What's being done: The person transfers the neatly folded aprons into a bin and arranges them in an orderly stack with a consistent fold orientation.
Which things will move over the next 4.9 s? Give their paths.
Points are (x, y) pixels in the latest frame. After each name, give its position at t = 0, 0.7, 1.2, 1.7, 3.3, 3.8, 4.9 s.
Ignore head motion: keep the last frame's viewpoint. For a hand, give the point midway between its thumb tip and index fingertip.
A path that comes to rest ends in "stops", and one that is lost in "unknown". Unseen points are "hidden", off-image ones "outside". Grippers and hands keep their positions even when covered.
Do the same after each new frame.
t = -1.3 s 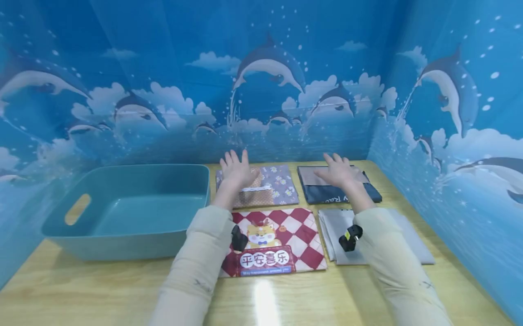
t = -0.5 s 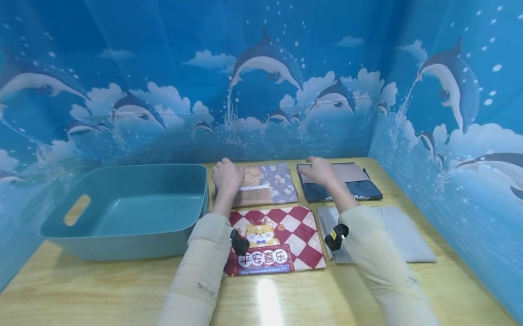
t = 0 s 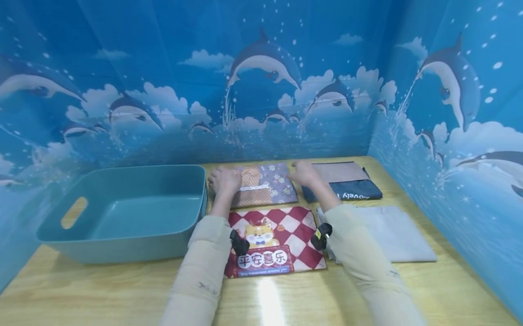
purple floral apron with orange pocket: (257, 185) (257, 186) (258, 186) (259, 186) (270, 182) (278, 181) (284, 170)
left hand: (226, 172) (231, 184) (230, 180) (225, 175) unknown
right hand: (289, 169) (284, 181) (288, 183) (288, 182) (301, 178) (310, 175) (318, 162)

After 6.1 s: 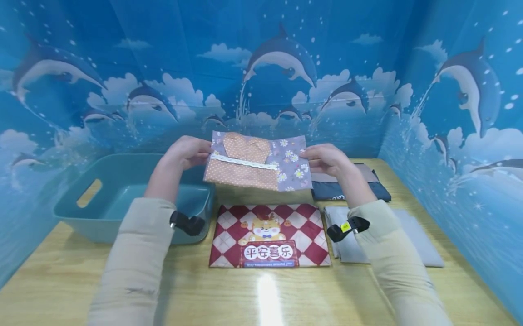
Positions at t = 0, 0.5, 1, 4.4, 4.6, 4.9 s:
purple floral apron with orange pocket: (258, 161) (242, 162) (223, 163) (154, 201) stops
left hand: (210, 147) (193, 149) (175, 149) (95, 152) (114, 150) (133, 150)
right hand: (300, 153) (288, 153) (271, 153) (202, 158) stops

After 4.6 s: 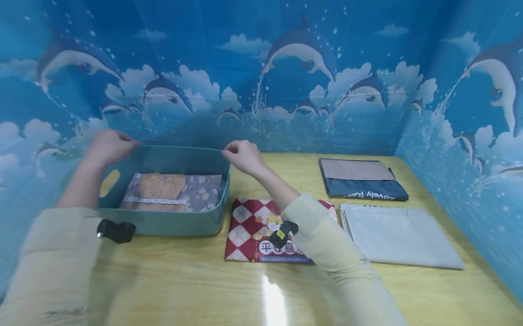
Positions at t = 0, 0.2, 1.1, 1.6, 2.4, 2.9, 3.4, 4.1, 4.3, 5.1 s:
left hand: (133, 143) (151, 143) (215, 156) (237, 169) (264, 187) (271, 199) (269, 206) (258, 212) (254, 220) (251, 226)
right hand: (222, 152) (223, 153) (253, 159) (264, 165) (280, 186) (293, 194) (306, 200) (318, 210) (322, 212) (324, 223)

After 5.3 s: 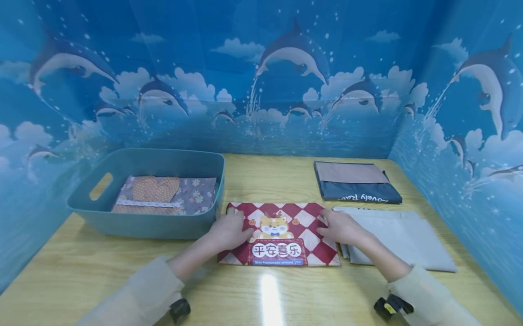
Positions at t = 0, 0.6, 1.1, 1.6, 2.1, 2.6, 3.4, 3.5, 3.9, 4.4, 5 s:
red checkered cartoon apron: (279, 234) (279, 233) (280, 232) (279, 232) (283, 234) (284, 234) (284, 235) (284, 235) (286, 236) (291, 233) (294, 223)
left hand: (246, 226) (246, 215) (247, 219) (243, 212) (240, 207) (242, 208) (241, 213) (242, 214) (239, 216) (240, 213) (244, 202)
right hand: (318, 222) (322, 221) (320, 220) (319, 219) (321, 218) (321, 216) (325, 215) (325, 215) (328, 218) (334, 214) (338, 206)

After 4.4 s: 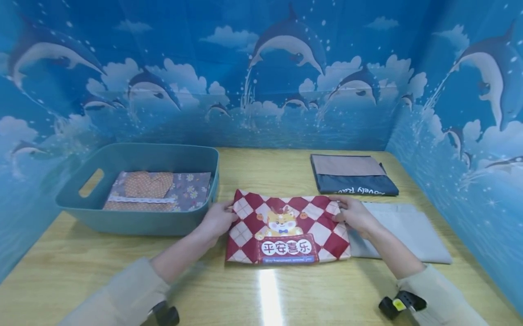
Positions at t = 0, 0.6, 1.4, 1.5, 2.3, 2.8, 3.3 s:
red checkered cartoon apron: (287, 228) (290, 219) (284, 210) (280, 208) (256, 198) (241, 190) (225, 184)
left hand: (236, 209) (239, 198) (228, 190) (226, 187) (197, 174) (182, 164) (163, 157)
right hand: (330, 208) (334, 200) (332, 188) (330, 187) (316, 183) (305, 178) (291, 170)

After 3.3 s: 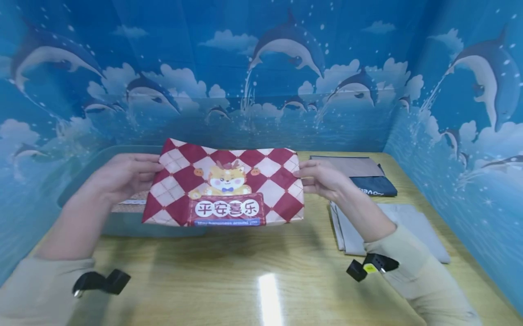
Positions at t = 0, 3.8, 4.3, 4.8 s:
red checkered cartoon apron: (226, 186) (134, 177) (137, 181) (153, 194)
right hand: (291, 172) (198, 162) (201, 161) (216, 157)

